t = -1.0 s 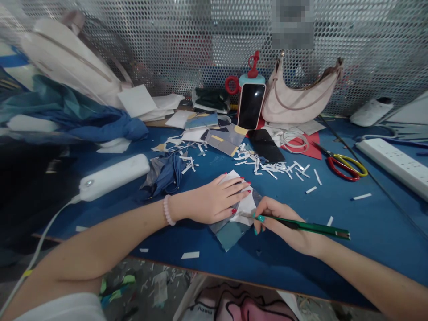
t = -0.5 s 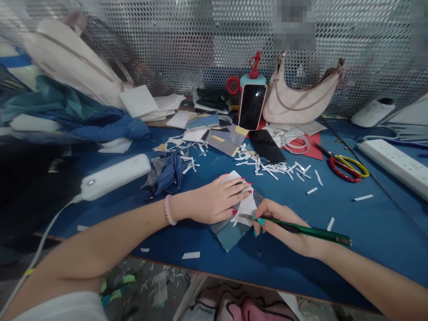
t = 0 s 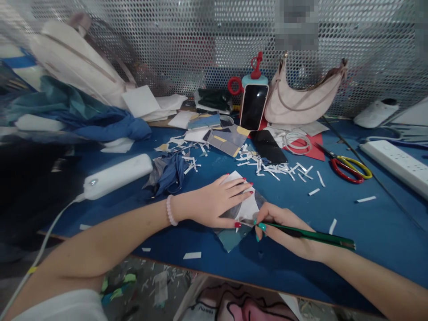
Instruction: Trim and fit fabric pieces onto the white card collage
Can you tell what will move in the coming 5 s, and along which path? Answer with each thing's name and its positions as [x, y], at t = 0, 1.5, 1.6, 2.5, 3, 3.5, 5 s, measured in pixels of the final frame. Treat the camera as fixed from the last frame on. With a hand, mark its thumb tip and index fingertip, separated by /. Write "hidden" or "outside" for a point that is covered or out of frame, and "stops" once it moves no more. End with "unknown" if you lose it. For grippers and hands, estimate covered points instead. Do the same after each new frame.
green craft knife: [300, 233] [259, 181] [259, 181] [268, 181] [269, 180] [264, 179] [258, 180]
thin white paper strip: [237, 225] hidden hidden [226, 201] [228, 205] stops
left hand: [239, 228]/[252, 194] [214, 190]/[226, 177] [215, 190]/[225, 182] [212, 198]/[226, 182] [212, 197]/[224, 180] [212, 197]/[222, 184] [214, 197]/[220, 189]
right hand: [261, 225]/[261, 231] [242, 181]/[238, 182] [242, 181]/[238, 182] [241, 183]/[240, 187] [238, 184]/[240, 190] [236, 175]/[237, 185] [237, 179]/[235, 185]

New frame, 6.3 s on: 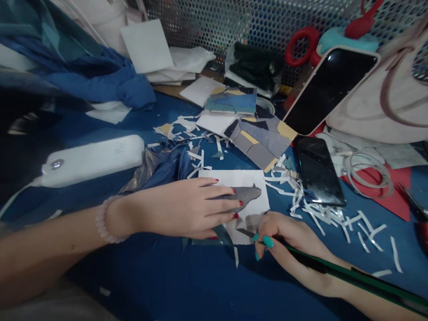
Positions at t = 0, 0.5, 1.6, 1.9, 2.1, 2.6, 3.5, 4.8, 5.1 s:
green craft knife: [324, 266] [328, 268] [248, 263] [247, 262] [247, 262] [248, 263] [247, 261] [251, 258] [252, 263]
right hand: [265, 233]/[261, 256] [269, 239]/[265, 264] [254, 276]/[262, 289] [256, 275]/[259, 287] [256, 274]/[261, 289] [256, 273]/[262, 290] [254, 270]/[258, 285] [252, 264]/[263, 281] [253, 271]/[260, 286]

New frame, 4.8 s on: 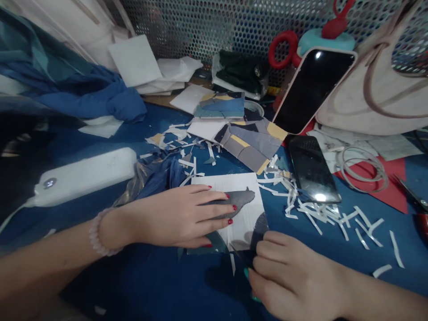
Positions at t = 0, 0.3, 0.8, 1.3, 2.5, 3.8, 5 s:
green craft knife: [246, 265] [247, 270] [242, 253] [243, 249] [240, 254] [289, 294] [289, 295]
thin white paper strip: hidden hidden hidden hidden [223, 239] [211, 244] [211, 244]
left hand: [216, 241]/[228, 223] [215, 242]/[227, 224] [216, 241]/[228, 223] [216, 242]/[227, 224] [215, 242]/[227, 227] [213, 225]/[227, 214] [212, 228]/[221, 227]
right hand: [247, 271]/[260, 288] [247, 279]/[257, 294] [248, 260]/[249, 272] [248, 254]/[248, 265] [245, 261]/[246, 272] [255, 252]/[253, 268] [256, 253]/[255, 279]

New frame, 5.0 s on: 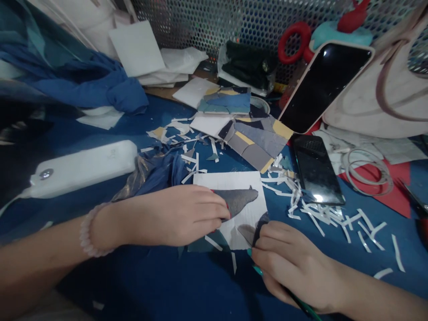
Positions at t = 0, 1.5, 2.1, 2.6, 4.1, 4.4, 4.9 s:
green craft knife: [294, 297] [297, 298] [297, 298] [298, 298] [299, 300] [300, 300] [303, 301]
left hand: [215, 226]/[223, 225] [213, 225]/[219, 226] [216, 221]/[223, 225] [217, 222]/[225, 224] [212, 222]/[214, 228] [215, 216]/[219, 229] [212, 215]/[219, 223]
right hand: [260, 253]/[258, 279] [261, 252]/[257, 274] [258, 254]/[256, 275] [260, 253]/[257, 273] [257, 255]/[257, 275] [257, 256]/[256, 273] [260, 254]/[253, 271]

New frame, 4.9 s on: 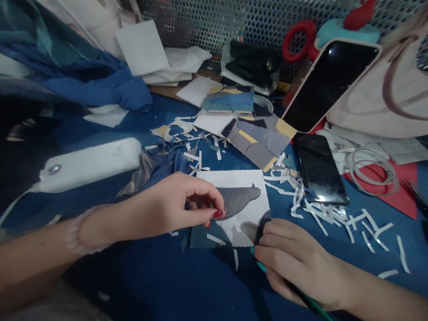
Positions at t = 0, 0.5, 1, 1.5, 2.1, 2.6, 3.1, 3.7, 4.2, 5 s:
green craft knife: [304, 297] [304, 298] [306, 300] [304, 299] [305, 301] [313, 302] [318, 307] [317, 305] stops
left hand: [214, 212]/[221, 219] [214, 206]/[219, 215] [211, 224]/[211, 238] [212, 225]/[210, 238] [212, 229]/[211, 238] [209, 219]/[210, 231] [209, 224]/[211, 233] [212, 222]/[217, 227] [213, 220]/[212, 227] [213, 224]/[208, 223]
right hand: [261, 251]/[255, 268] [263, 253]/[255, 270] [264, 255]/[256, 274] [263, 256]/[256, 275] [262, 255]/[257, 271] [269, 257]/[259, 275] stops

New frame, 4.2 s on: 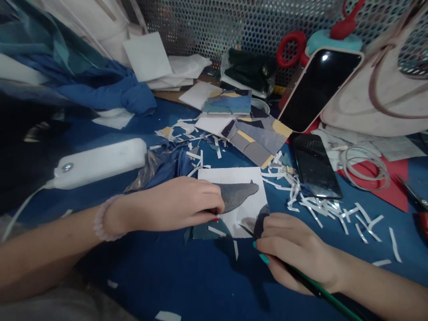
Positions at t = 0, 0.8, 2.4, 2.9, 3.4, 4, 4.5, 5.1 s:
green craft knife: [309, 281] [306, 280] [295, 260] [296, 254] [298, 247] [309, 252] stops
right hand: [264, 244]/[259, 264] [265, 244]/[258, 261] [263, 231]/[254, 247] [264, 231]/[257, 243] [264, 225]/[258, 241] [263, 223]/[260, 243] [264, 228]/[259, 241] [263, 222]/[259, 241]

